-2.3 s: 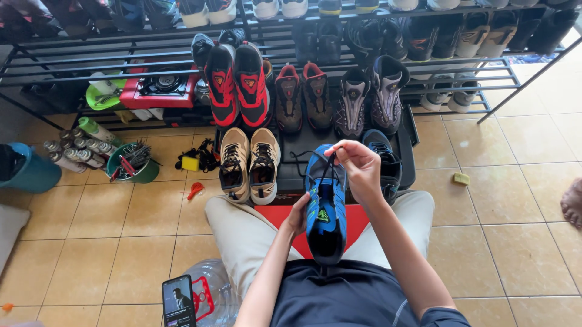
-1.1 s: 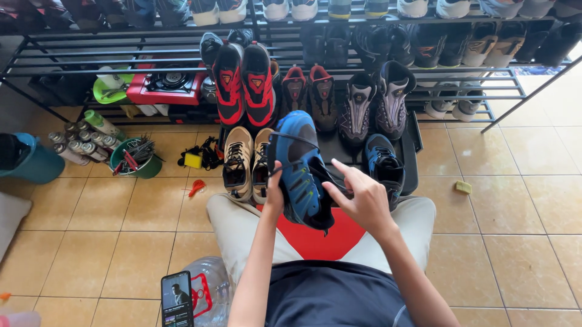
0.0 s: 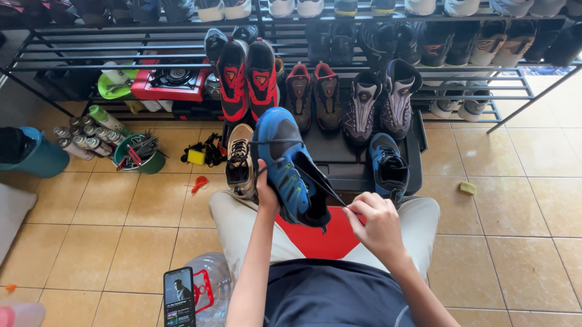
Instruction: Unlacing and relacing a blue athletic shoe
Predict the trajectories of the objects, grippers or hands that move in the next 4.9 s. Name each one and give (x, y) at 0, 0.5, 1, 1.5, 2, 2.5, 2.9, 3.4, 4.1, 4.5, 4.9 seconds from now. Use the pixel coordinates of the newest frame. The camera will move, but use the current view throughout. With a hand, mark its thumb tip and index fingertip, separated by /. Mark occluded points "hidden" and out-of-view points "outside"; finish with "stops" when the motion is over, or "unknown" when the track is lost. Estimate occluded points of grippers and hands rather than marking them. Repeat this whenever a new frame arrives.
blue athletic shoe: (289, 169) (312, 175) (316, 181) (301, 170) (318, 180) (303, 171) (316, 178) (297, 168) (309, 176) (305, 175) (306, 171)
black shoelace: (320, 182) (306, 162) (317, 164) (307, 159) (313, 169) (305, 159) (334, 183) (334, 215) (328, 175) (327, 202) (327, 198)
left hand: (259, 154)/(278, 150) (284, 163)/(302, 157) (290, 163)/(303, 157) (272, 154)/(287, 151) (298, 163)/(297, 160) (274, 160)/(283, 154) (297, 168)/(292, 160) (263, 165)/(280, 151) (282, 171)/(285, 155) (271, 165)/(285, 153) (271, 161)/(292, 151)
right hand: (347, 210)/(350, 212) (333, 192)/(344, 186) (331, 181)/(336, 184) (334, 194)/(340, 190) (330, 178)/(333, 179) (336, 204)/(342, 197) (328, 180)/(331, 178) (335, 219)/(341, 227) (322, 178)/(325, 179) (326, 202)/(335, 208) (328, 199)/(337, 206)

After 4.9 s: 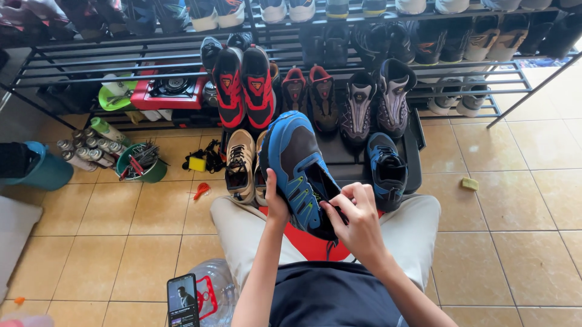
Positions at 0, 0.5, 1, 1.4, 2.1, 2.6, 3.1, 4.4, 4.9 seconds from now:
blue athletic shoe: (301, 174) (311, 180) (310, 181) (306, 171) (322, 207) (319, 213) stops
black shoelace: (323, 200) (329, 187) (337, 185) (322, 187) (318, 208) (315, 204) (320, 219) (306, 187) (298, 187)
left hand: (267, 166)/(288, 154) (285, 181)/(286, 162) (287, 177)/(288, 162) (281, 174)/(281, 161) (309, 191)/(296, 187) (316, 203)/(314, 200) (314, 195)/(314, 203) (302, 185)/(300, 198) (299, 188)/(298, 199)
right hand: (324, 201)/(333, 208) (326, 186)/(331, 185) (339, 188)/(343, 201) (325, 206)/(328, 209) (311, 211)/(317, 215) (306, 213)/(308, 213) (327, 218)/(330, 228) (313, 181)/(308, 176) (305, 185)/(299, 181)

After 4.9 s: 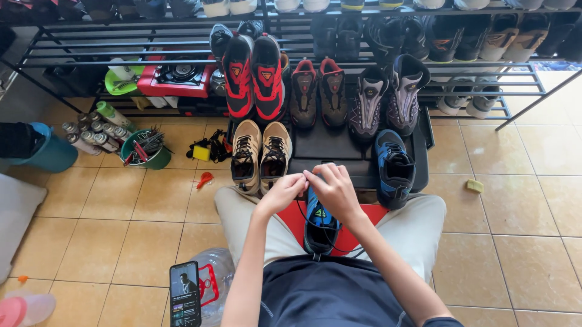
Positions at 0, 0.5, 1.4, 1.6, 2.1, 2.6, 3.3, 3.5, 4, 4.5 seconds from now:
black shoelace: (306, 180) (314, 174) (308, 165) (307, 167) (322, 170) (311, 176) (345, 135) (328, 142) (317, 182) (317, 180)
left hand: (306, 181)/(305, 192) (288, 184)/(285, 191) (261, 176)/(264, 172) (257, 176)/(258, 176) (315, 172)/(317, 163) (307, 176)/(308, 171) (304, 182)/(303, 177) (304, 178)/(303, 177) (307, 191)/(306, 189) (312, 189)/(310, 186)
right hand: (313, 178)/(306, 174) (338, 168)/(334, 164) (342, 163)/(337, 160) (342, 161)/(337, 160) (332, 168)/(327, 165) (319, 181)/(314, 163) (373, 103)/(366, 97) (352, 118)/(350, 111) (325, 191)/(322, 174) (330, 187)/(334, 170)

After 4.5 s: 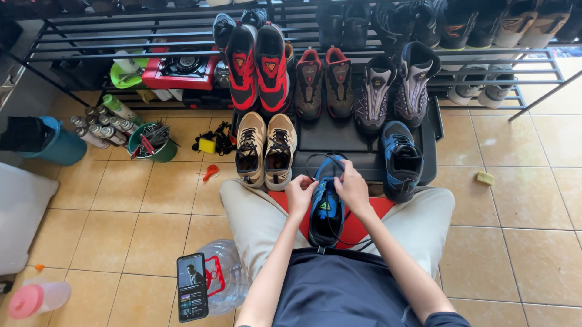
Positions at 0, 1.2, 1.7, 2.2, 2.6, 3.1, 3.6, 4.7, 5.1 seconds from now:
black shoelace: (322, 173) (327, 182) (328, 184) (337, 185) (341, 197) (329, 190) (327, 166) (320, 191) (323, 189)
left hand: (317, 182)/(315, 179) (323, 182)/(319, 181) (328, 188)/(319, 180) (316, 195)/(317, 194) (320, 195)/(318, 186) (329, 188)/(309, 186) (329, 144)/(328, 138) (327, 202)/(318, 195) (323, 200)/(317, 194)
right hand: (336, 180)/(340, 163) (325, 188)/(325, 183) (326, 189)/(326, 187) (334, 196)/(338, 198) (351, 199)/(356, 202) (326, 190)/(328, 188) (326, 192)/(329, 190) (332, 182)/(335, 186) (336, 177)/(341, 188)

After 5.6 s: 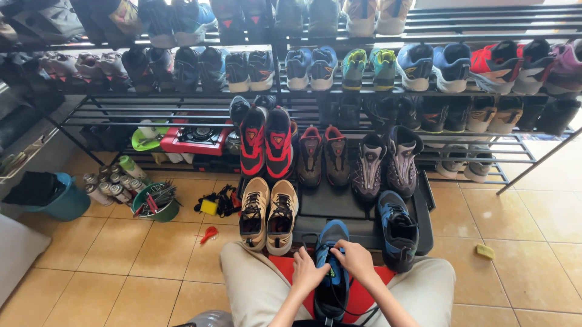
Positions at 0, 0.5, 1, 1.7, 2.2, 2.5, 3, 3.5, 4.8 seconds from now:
blue athletic shoe: (332, 268) (332, 267) (336, 268) (338, 257) (343, 213) (342, 217) (345, 221) (336, 221) (331, 224)
black shoelace: (329, 252) (329, 250) (336, 251) (334, 241) (334, 207) (328, 210) (325, 214) (323, 211) (338, 226)
left hand: (329, 265)/(302, 249) (330, 261)/(304, 258) (330, 261)/(300, 258) (341, 260)/(319, 248) (343, 226)/(311, 198) (345, 242)/(310, 206) (348, 246)/(311, 209) (340, 236)/(305, 207) (334, 245)/(303, 202)
right hand: (331, 250)/(335, 249) (339, 246)/(335, 250) (341, 250)/(346, 249) (341, 243)/(341, 243) (360, 222)/(363, 228) (374, 225)/(373, 226) (356, 225)/(359, 227) (351, 222)/(353, 220) (366, 246)/(367, 255)

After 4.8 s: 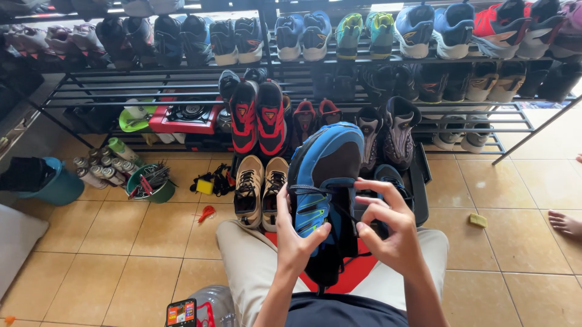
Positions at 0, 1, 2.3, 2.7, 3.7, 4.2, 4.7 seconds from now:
black shoelace: (333, 202) (335, 200) (333, 208) (341, 218) (353, 198) (363, 199) (330, 216)
left hand: (328, 222)/(296, 179) (337, 230)/(296, 181) (330, 225)/(297, 181) (323, 212)/(306, 181) (310, 207)/(296, 182) (306, 215)/(302, 204) (317, 212)/(299, 192)
right hand: (362, 222)/(363, 231) (345, 214)/(345, 204) (339, 217)/(338, 212) (349, 224)/(351, 230) (392, 202)/(385, 217) (417, 190)/(415, 212) (336, 220)/(338, 217)

